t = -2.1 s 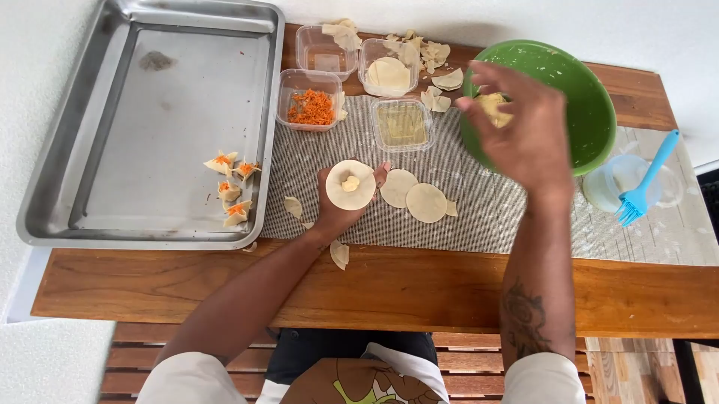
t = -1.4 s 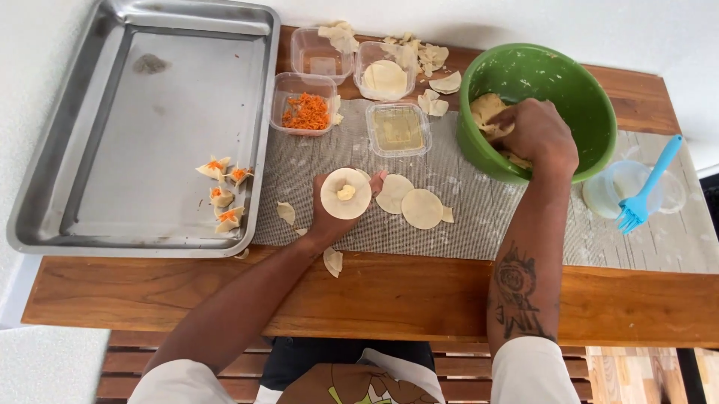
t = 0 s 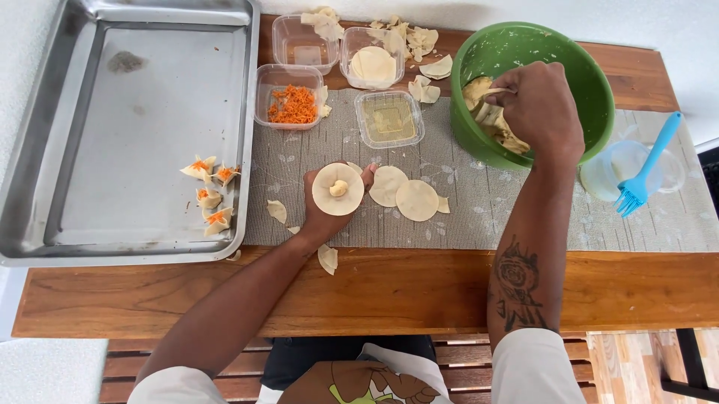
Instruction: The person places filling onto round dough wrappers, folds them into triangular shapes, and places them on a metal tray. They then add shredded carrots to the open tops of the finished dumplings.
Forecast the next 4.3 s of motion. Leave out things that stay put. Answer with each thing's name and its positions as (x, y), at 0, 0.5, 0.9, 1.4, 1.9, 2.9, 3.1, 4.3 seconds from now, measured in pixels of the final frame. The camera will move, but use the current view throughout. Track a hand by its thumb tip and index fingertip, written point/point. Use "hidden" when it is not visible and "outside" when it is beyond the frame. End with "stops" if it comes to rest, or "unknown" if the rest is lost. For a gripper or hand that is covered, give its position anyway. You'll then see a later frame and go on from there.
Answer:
pinch of pale filling: (495, 91) (507, 69) (545, 23) (497, 49) (451, 68) (423, 68) (418, 73) (451, 80)
right hand: (497, 94)/(493, 90) (519, 73)/(501, 71) (545, 17)/(540, 20) (500, 62)/(509, 35) (433, 68)/(441, 62) (426, 74)/(418, 54) (418, 76)/(409, 54) (441, 81)/(441, 77)

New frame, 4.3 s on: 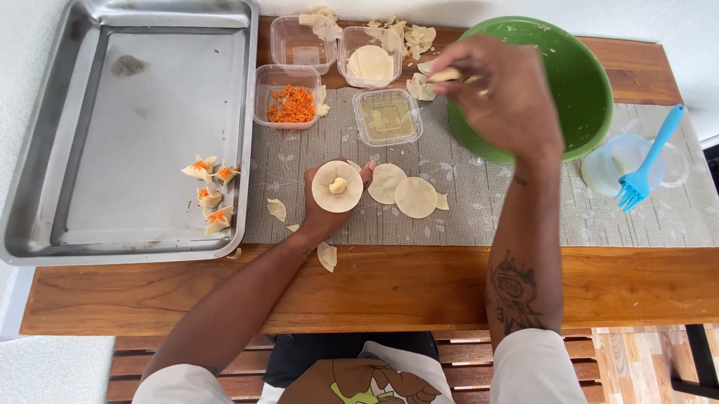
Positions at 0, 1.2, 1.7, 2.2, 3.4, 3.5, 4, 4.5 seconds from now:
pinch of pale filling: (444, 75) (372, 129) (373, 134) (359, 128) (334, 181) (335, 180) (331, 171) (388, 110)
left hand: (375, 171)/(357, 189) (380, 174)/(363, 184) (373, 186)/(359, 191) (373, 187)/(357, 194) (358, 190)/(346, 188) (362, 189)/(348, 188) (369, 191)/(350, 185) (368, 168)/(360, 186)
right hand: (434, 76)/(433, 72) (369, 145)/(363, 129) (359, 155)/(376, 145) (352, 140)/(361, 137) (336, 192)/(329, 185) (337, 193)/(329, 183) (333, 182)/(325, 172) (390, 107)/(380, 109)

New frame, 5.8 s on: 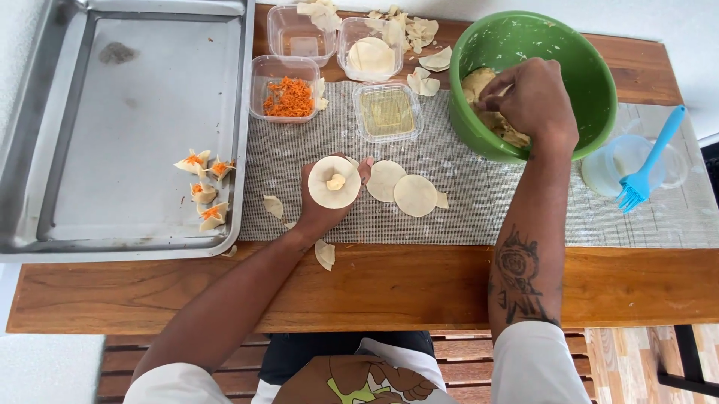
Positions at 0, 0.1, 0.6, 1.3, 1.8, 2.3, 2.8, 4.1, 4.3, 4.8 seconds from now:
pinch of pale filling: hidden hidden hidden hidden hidden (506, 37) hidden (366, 149) hidden hidden
left hand: (371, 169)/(358, 184) (369, 175)/(357, 182) (372, 172)/(359, 182) (373, 170)/(361, 182) (371, 180)/(361, 177) (373, 174)/(362, 176) (372, 174)/(358, 183) (366, 185)/(358, 178) (367, 190)/(354, 184) (367, 184)/(355, 178)
right hand: (482, 100)/(484, 100) (479, 103)/(485, 99) (520, 123)/(477, 121) (479, 102)/(494, 101) (492, 107)/(496, 98) (515, 44)/(518, 51) (483, 101)/(490, 88) (356, 162)/(353, 152) (337, 197)/(322, 182) (339, 186)/(330, 170)

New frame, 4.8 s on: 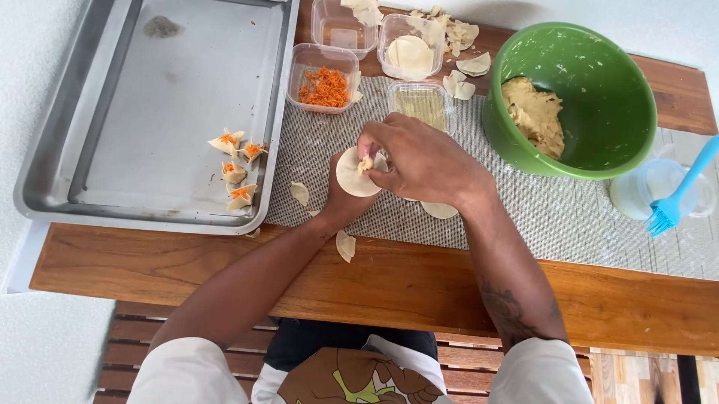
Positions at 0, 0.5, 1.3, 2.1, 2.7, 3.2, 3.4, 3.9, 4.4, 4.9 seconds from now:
small ball of pale filling: (365, 164) (367, 157) (413, 124) (417, 104) (418, 141) (442, 152) (440, 154) (432, 151) (431, 160) (423, 162)
left hand: (396, 179)/(385, 172) (394, 179)/(382, 165) (396, 180)/(391, 169) (397, 180)/(386, 156) (392, 185)/(384, 163) (401, 188)/(393, 169) stops
right hand: (374, 176)/(367, 159) (380, 168)/(351, 113) (413, 130)/(397, 92) (405, 123)/(416, 107) (406, 151)/(414, 150) (458, 139)/(433, 142) (429, 157)/(439, 140) (432, 153)/(427, 139) (439, 146)/(426, 141) (426, 160)/(424, 146)

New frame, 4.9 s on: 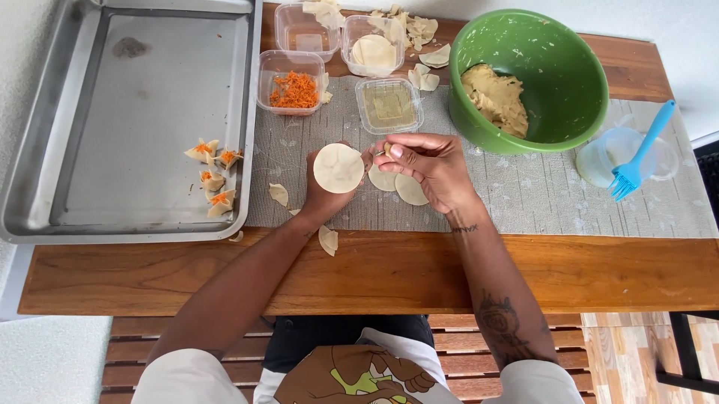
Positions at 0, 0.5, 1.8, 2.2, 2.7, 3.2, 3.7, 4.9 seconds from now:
small ball of pale filling: (389, 149) hidden (344, 169) (340, 165) (341, 165) (347, 166) stops
left hand: (372, 179)/(360, 157) (365, 181)/(351, 161) (365, 172)/(354, 179) (368, 173)/(353, 177) (369, 170)/(352, 175) (375, 174)/(356, 177) (368, 181)/(354, 172) (380, 191)/(364, 169)
right hand: (391, 147)/(389, 134) (387, 149)/(386, 135) (352, 172)/(343, 164) (349, 183)/(338, 165) (378, 156)/(354, 132) (371, 180)/(362, 159) (367, 167)/(364, 151) (372, 166)/(365, 159)

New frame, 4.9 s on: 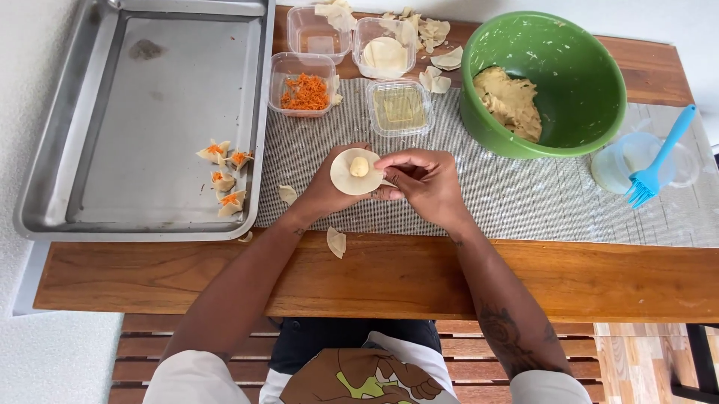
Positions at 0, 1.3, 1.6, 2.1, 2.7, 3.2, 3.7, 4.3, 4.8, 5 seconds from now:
round dough wrapper: (356, 172) (362, 160) (362, 161) (386, 136) (393, 146) (387, 145) (384, 148) (387, 154) (399, 131) (391, 140)
small ball of pale filling: (358, 166) (364, 156) (365, 158) (388, 135) (392, 144) (389, 143) (385, 147) (387, 153) (399, 131) (391, 140)
left hand: (391, 194)/(375, 172) (393, 177)/(374, 163) (399, 173)/(385, 161) (381, 158)/(372, 132) (387, 171)/(384, 146) (364, 141)/(378, 140) (385, 157)/(376, 129) (387, 164)/(383, 146) (397, 142)/(394, 125) (388, 151)/(385, 136)
right hand: (383, 170)/(376, 162) (386, 159)/(384, 150) (386, 156)/(385, 149) (406, 138)/(405, 129) (405, 138)/(415, 123) (399, 153)/(405, 142) (388, 155)/(392, 137) (397, 154)/(392, 141) (409, 127)/(408, 119) (399, 132)/(396, 130)

